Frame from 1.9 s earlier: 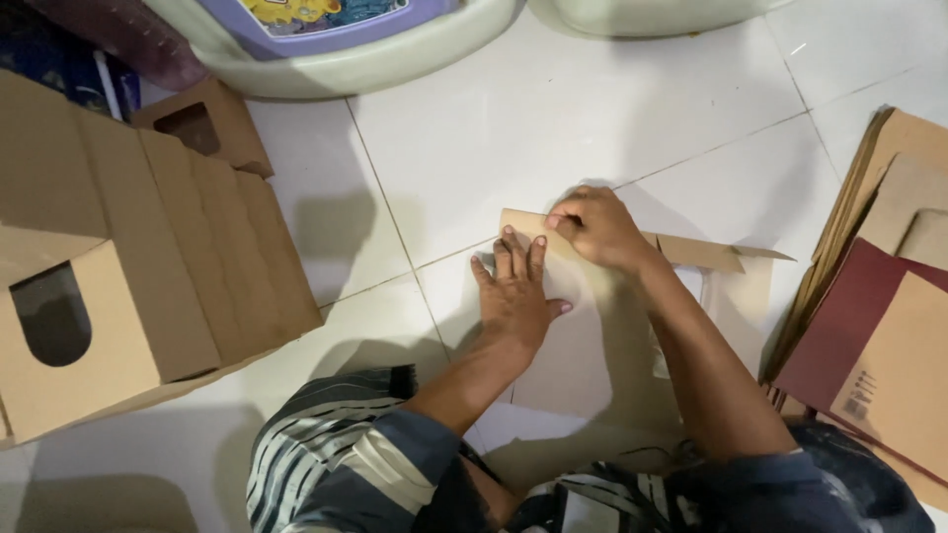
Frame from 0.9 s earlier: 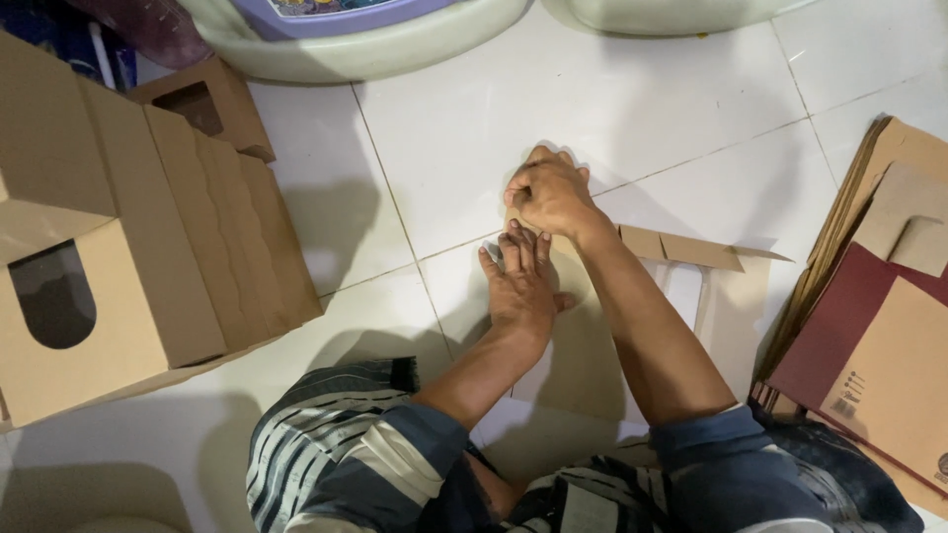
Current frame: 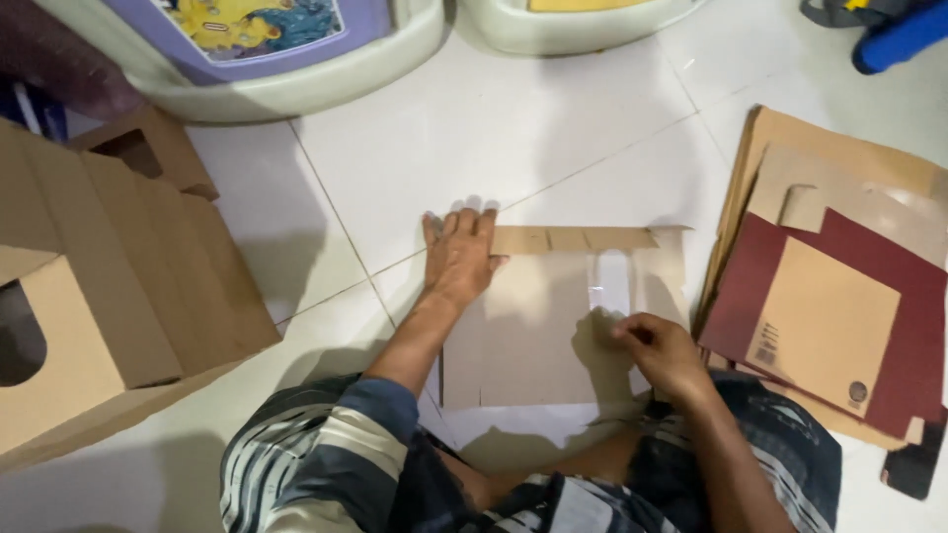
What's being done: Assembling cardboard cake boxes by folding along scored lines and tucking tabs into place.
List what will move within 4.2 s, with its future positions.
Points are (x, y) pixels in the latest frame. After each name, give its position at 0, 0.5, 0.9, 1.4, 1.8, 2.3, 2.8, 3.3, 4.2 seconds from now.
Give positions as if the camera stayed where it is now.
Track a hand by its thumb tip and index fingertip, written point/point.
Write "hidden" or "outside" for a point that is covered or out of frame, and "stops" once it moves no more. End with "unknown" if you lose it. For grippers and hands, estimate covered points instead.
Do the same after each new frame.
brown cardboard cake box blank with oval window: (563, 318) (548, 244) (536, 272) (490, 278) (481, 277) (467, 261) (465, 267) (468, 261) (466, 272)
left hand: (500, 261)/(490, 210) (441, 250)/(424, 235) (546, 376)/(483, 346) (572, 370)/(565, 322) (573, 331)/(562, 284) (574, 328)/(570, 274) (568, 322)/(566, 272) (566, 325)/(567, 274) (569, 344)/(565, 292)
right hand: (616, 336)/(615, 335) (617, 320)/(621, 325) (627, 308)/(635, 281) (592, 270)/(596, 251) (608, 282)/(592, 265) (603, 298)/(582, 283) (595, 311)/(585, 293) outside/(536, 505) (555, 440)/(564, 443)

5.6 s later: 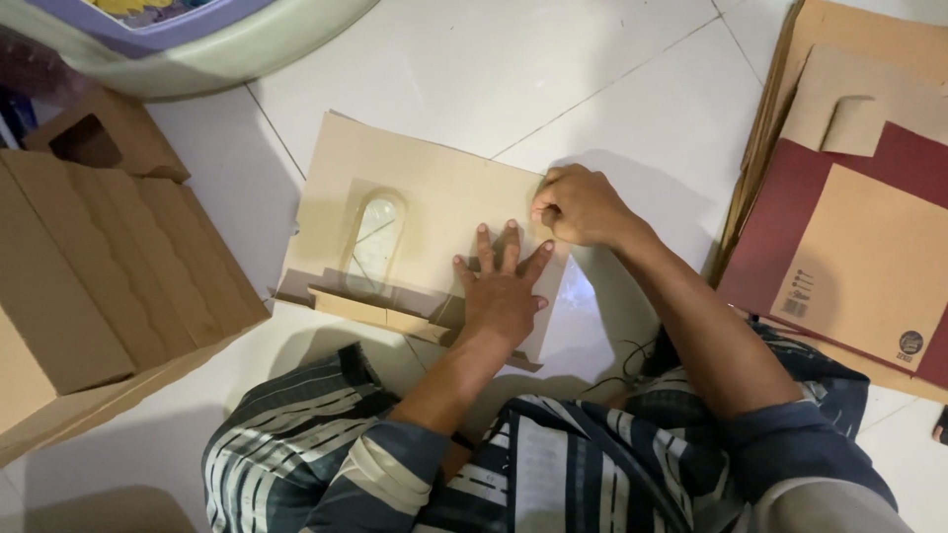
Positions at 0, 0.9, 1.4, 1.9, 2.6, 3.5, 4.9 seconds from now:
brown cardboard cake box blank with oval window: (427, 240) (465, 247) (460, 237) stops
left hand: (543, 297)/(548, 245) (570, 316)/(575, 258) (554, 300)/(555, 241) (542, 301)/(502, 229) (557, 296)/(541, 236) (559, 322)/(564, 251) (559, 329)/(565, 252)
right hand: (546, 215)/(549, 223) (586, 207)/(592, 185) (577, 228)/(577, 201) (555, 268)/(541, 250) (574, 275)/(559, 264) (593, 242)/(588, 247) (546, 217)/(539, 216)

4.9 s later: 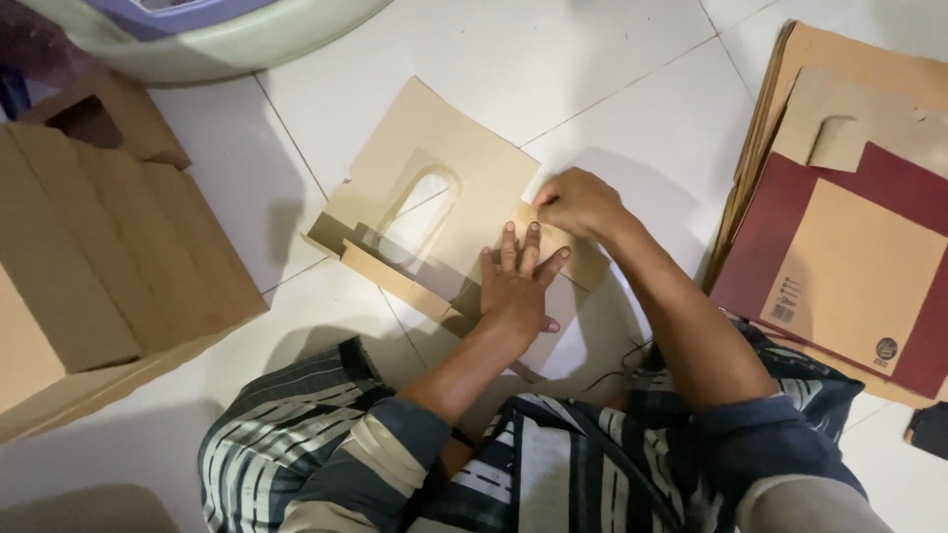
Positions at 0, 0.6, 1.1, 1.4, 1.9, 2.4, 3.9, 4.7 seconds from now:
brown cardboard cake box blank with oval window: (462, 234) (467, 238) (460, 236) (460, 240) (462, 241) (463, 242) (473, 255) (503, 284)
left hand: (554, 325)/(561, 251) (556, 296)/(554, 235) (521, 262)/(483, 205) (510, 258)/(461, 210) (521, 261)/(499, 207) (522, 261)/(500, 208) (458, 217)/(409, 178) (507, 259)/(493, 211)
right hand: (544, 216)/(535, 216) (554, 203)/(569, 174) (518, 202)/(537, 171) (511, 230)/(513, 215) (550, 192)/(540, 187) (529, 199)/(529, 198) (484, 168)/(498, 129) (523, 229)/(510, 207)

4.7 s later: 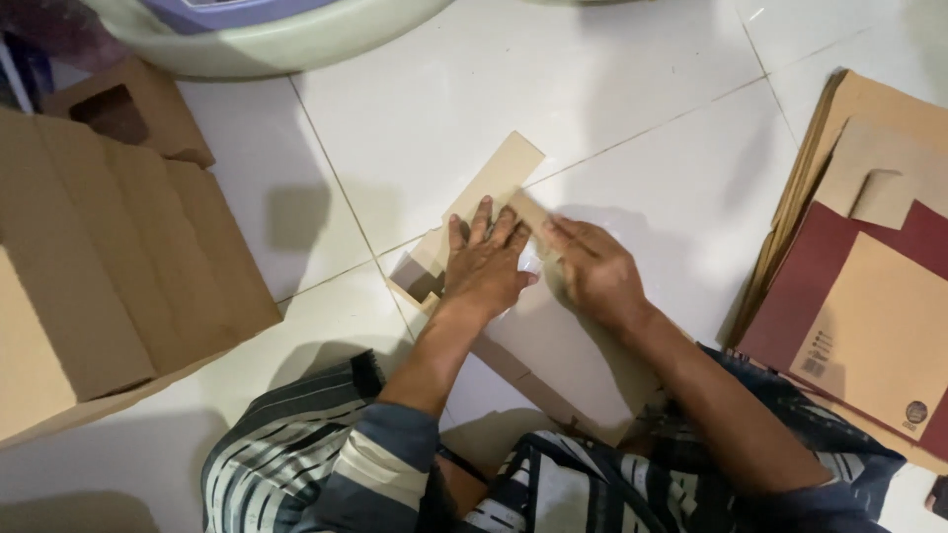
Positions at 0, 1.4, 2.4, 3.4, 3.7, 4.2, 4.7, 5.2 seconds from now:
left hand: (535, 278)/(522, 228) (554, 261)/(554, 225) (550, 264)/(548, 236) (543, 266)/(538, 235) (528, 246)/(496, 197) (498, 230)/(483, 224) (522, 243)/(484, 209) (523, 243)/(486, 207)
right hand: (556, 250)/(544, 227) (591, 232)/(583, 228) (560, 221)/(557, 223) (519, 177)/(518, 166) (511, 193)/(537, 151) (507, 217)/(490, 197) (529, 185)/(517, 172) (514, 177)/(507, 183)

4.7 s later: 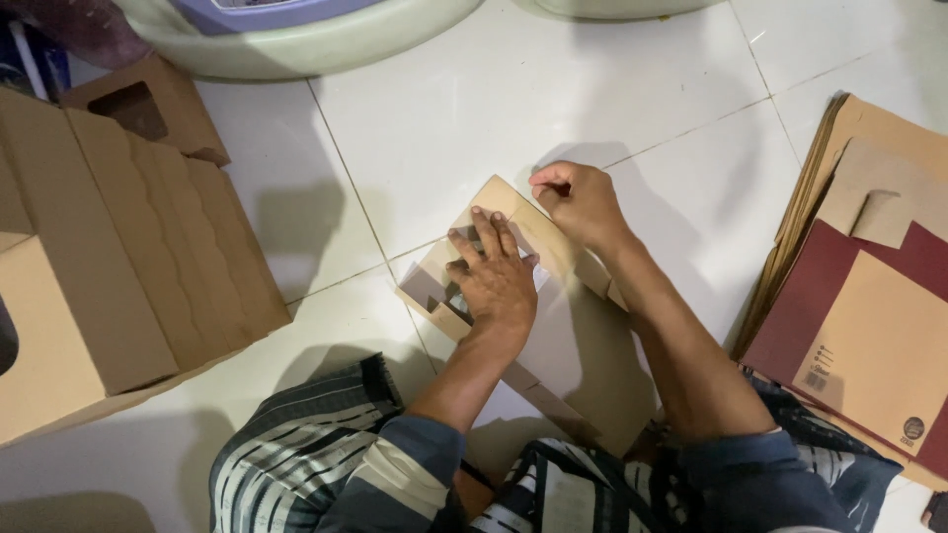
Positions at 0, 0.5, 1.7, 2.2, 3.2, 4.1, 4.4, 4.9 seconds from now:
brown cardboard cake box blank with oval window: (545, 311) (546, 309) (559, 298) (593, 300) (614, 312) stops
left hand: (531, 255)/(495, 219) (532, 255)/(497, 218) (449, 270)/(414, 234) (502, 203)/(535, 185) (652, 282)/(638, 267) (647, 286)/(631, 277) (648, 284)/(632, 275) (656, 286)/(640, 276)
right hand: (541, 197)/(530, 184) (526, 190)/(518, 195) (595, 189)/(571, 173) (732, 243)/(738, 239) (731, 271)/(734, 262) (705, 294)/(694, 289) (709, 291)/(701, 290) (712, 290)/(701, 290)

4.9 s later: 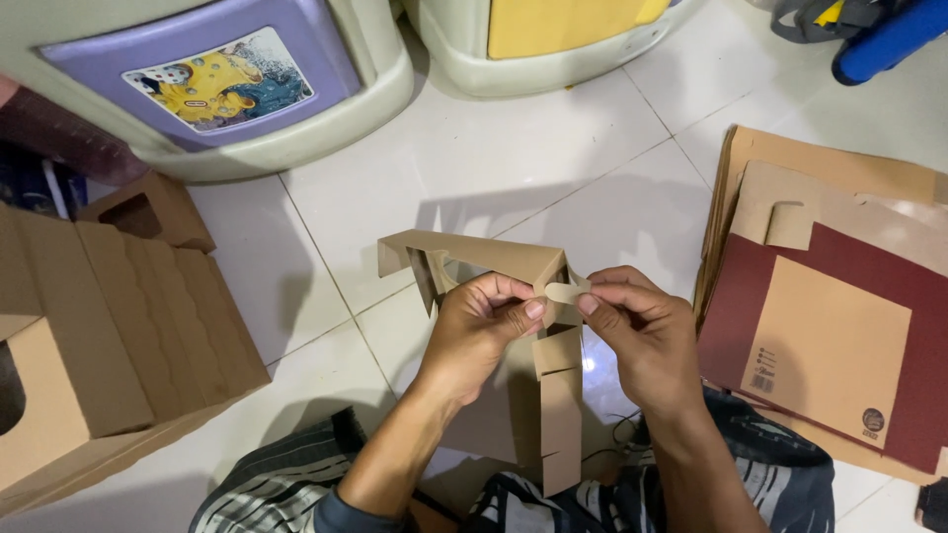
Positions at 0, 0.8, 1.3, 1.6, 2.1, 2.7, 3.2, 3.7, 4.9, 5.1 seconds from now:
brown cardboard cake box blank with oval window: (510, 326) (512, 325) (503, 327) (513, 321) (498, 328) (513, 325) (557, 308) (580, 297) (573, 333) (589, 329)
left hand: (543, 304)/(534, 299) (547, 308)/(539, 304) (557, 313)/(550, 306) (536, 291)/(531, 289) (551, 309)/(547, 299) (541, 295)/(543, 294) (492, 282)/(496, 276) (487, 262)/(453, 187) (535, 336)/(560, 269) (550, 312)/(545, 262)
right hand: (585, 301)/(578, 303) (573, 304)/(566, 300) (568, 300)/(558, 302) (564, 308)/(561, 304) (555, 315)/(556, 312) (533, 327)/(545, 266) (613, 303)/(658, 245) (700, 278)/(708, 215) (657, 303)/(663, 298) (607, 308)/(615, 299)

